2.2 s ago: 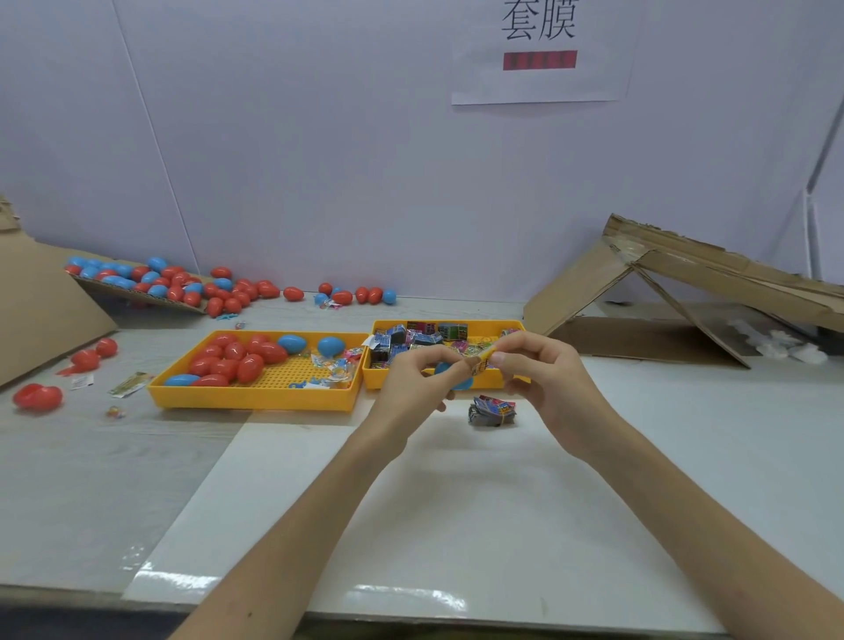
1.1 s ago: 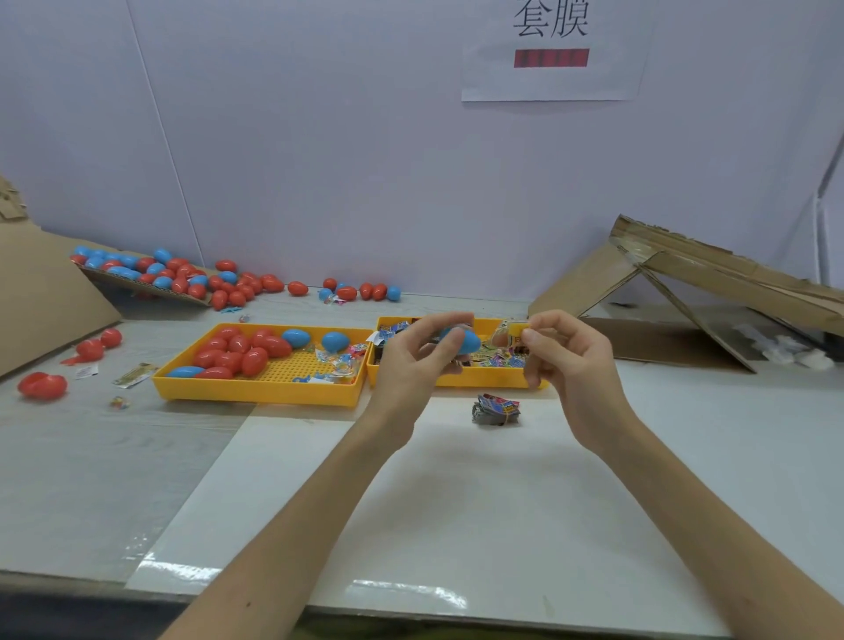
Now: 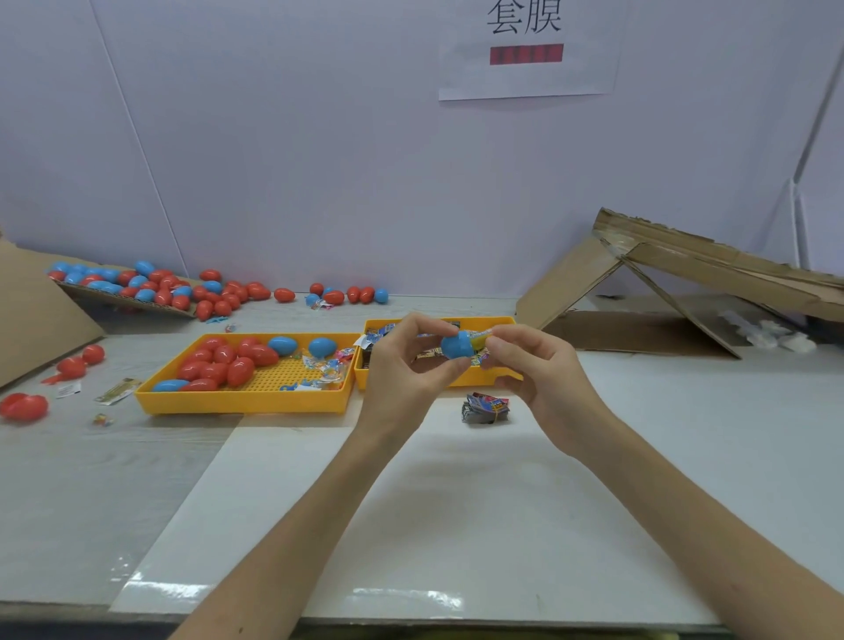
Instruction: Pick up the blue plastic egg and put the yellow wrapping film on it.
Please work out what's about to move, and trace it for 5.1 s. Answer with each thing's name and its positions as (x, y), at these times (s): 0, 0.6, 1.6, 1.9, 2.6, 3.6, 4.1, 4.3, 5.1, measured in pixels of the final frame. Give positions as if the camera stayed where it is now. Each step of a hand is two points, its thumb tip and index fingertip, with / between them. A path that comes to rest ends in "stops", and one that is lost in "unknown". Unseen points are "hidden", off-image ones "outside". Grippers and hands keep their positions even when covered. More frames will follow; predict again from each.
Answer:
yellow wrapping film sleeve: (480, 340) (489, 340) (476, 332) (477, 335) (475, 346) (472, 341) (455, 323) (461, 328) (468, 335)
left hand: (472, 358)/(457, 334) (473, 352)/(479, 325) (472, 352)/(464, 328) (473, 355)/(466, 330) (478, 375)/(471, 340) (474, 356)/(462, 335) (438, 330)/(456, 332) (451, 340)/(465, 337) (468, 353)/(459, 342)
right hand: (491, 343)/(481, 338) (492, 339)/(491, 336) (477, 353)/(474, 337) (481, 352)/(479, 342) (478, 359)/(474, 355) (484, 349)/(479, 327) (469, 358)/(478, 335) (470, 361)/(479, 328) (477, 347)/(469, 342)

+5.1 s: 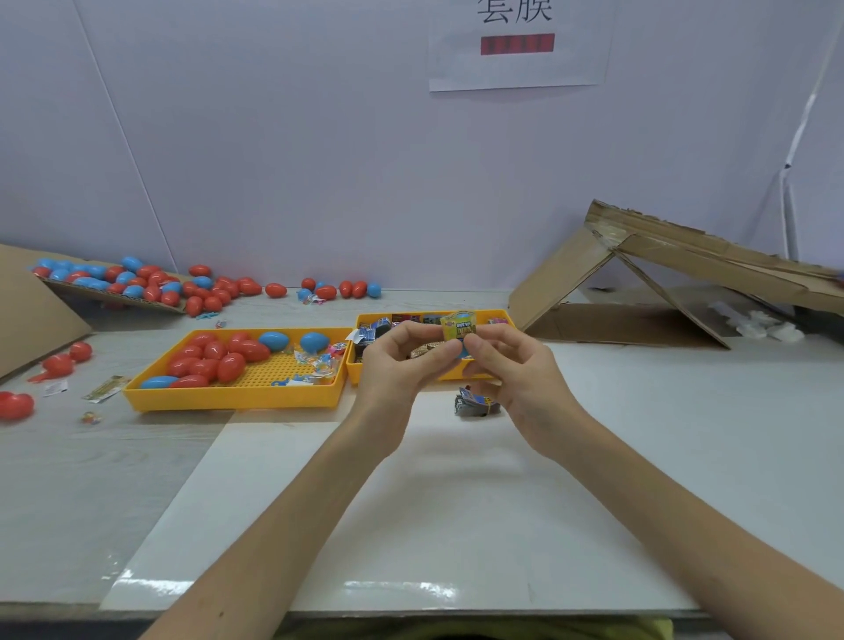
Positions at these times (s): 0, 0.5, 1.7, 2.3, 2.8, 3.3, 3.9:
blue plastic egg: (460, 335) (461, 335) (457, 336) (465, 341) (458, 365) (471, 364) (468, 351)
yellow wrapping film sleeve: (459, 327) (458, 334) (453, 338) (464, 344) (458, 368) (471, 365) (468, 351)
left hand: (459, 346)/(451, 335) (458, 351)/(455, 337) (447, 335)/(451, 317) (462, 353)/(459, 323) (477, 377)/(456, 338) (483, 384)/(473, 343) (473, 372)/(463, 331)
right hand: (468, 339)/(461, 335) (475, 344)/(466, 329) (469, 346)/(464, 319) (481, 334)/(469, 333) (462, 360)/(457, 349) (479, 348)/(474, 350) (483, 338)/(473, 338)

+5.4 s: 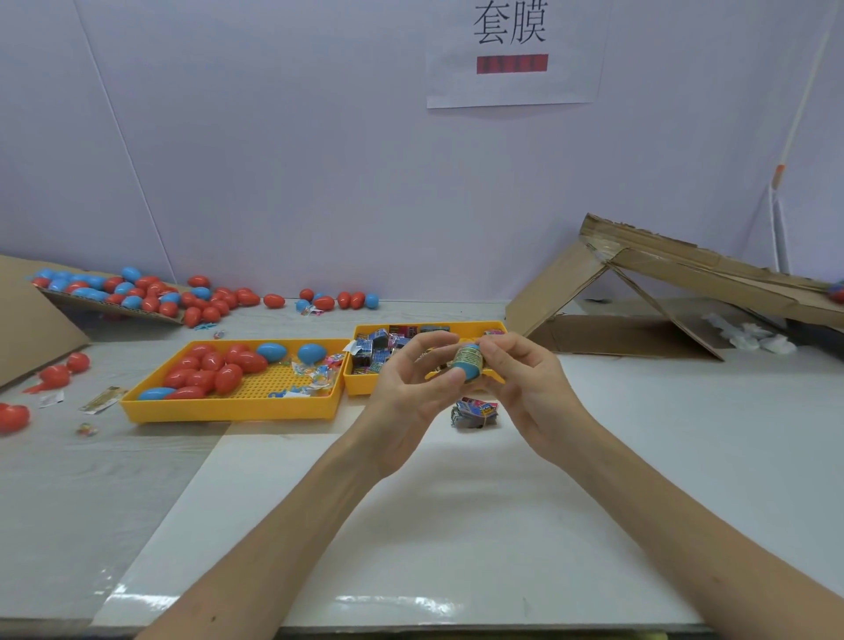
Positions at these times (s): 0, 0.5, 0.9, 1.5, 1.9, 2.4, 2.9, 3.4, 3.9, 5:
left hand: (464, 372)/(463, 339) (474, 381)/(457, 335) (481, 388)/(464, 338) (481, 372)/(470, 335) (486, 388)/(481, 338) (466, 383)/(470, 330) (445, 349)/(460, 325) (446, 351)/(462, 335) (454, 354)/(469, 332) (458, 351)/(493, 352)
right hand: (484, 344)/(473, 355) (470, 358)/(465, 349) (481, 348)/(475, 353) (478, 349)/(461, 345) (476, 354)/(471, 355) (465, 357)/(470, 348) (473, 350)/(472, 331) (470, 359)/(477, 363) (470, 350)/(470, 332) (477, 346)/(463, 348)

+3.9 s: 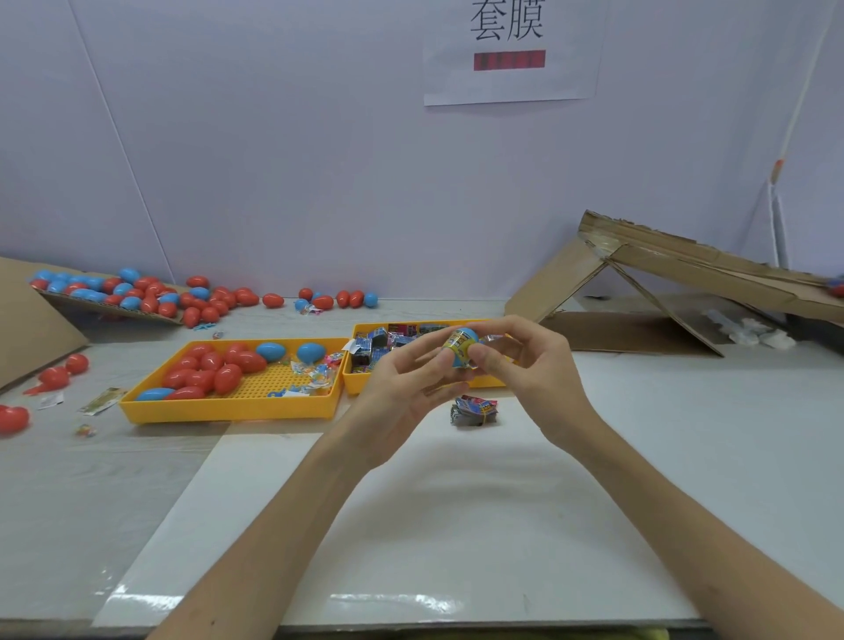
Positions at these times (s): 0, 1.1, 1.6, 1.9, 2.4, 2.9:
blue plastic egg: (462, 347) (468, 365) (459, 364) (454, 359) (464, 358) (476, 296)
yellow wrapping film sleeve: (462, 347) (468, 361) (460, 359) (456, 353) (465, 350) (476, 297)
left hand: (453, 351)/(467, 329) (456, 348)/(492, 349) (452, 345)/(481, 351) (438, 340)/(487, 349) (452, 340)/(491, 356) (399, 340)/(429, 348)
right hand: (469, 348)/(468, 330) (476, 343)/(462, 346) (471, 344)/(449, 335) (468, 350)/(458, 337) (468, 344)/(471, 341) (482, 295)/(472, 300)

